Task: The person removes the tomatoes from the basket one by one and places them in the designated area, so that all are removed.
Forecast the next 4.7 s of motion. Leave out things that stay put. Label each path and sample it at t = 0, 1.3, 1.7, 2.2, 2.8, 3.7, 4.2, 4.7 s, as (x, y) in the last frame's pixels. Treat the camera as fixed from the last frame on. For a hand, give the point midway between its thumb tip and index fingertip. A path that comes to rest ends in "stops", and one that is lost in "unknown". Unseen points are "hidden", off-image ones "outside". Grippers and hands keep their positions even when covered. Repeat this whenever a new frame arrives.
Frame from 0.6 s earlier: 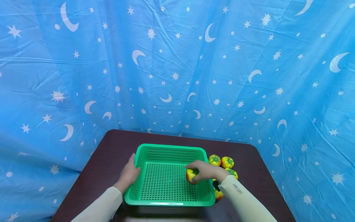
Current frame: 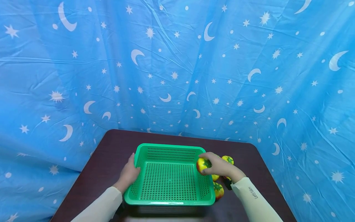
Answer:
yellow-red tomato with green top: (204, 166) (228, 169) (230, 173) (233, 178) (233, 184) (231, 188) stops
right hand: (196, 165) (220, 166) (223, 170) (226, 176) (226, 182) (225, 187) stops

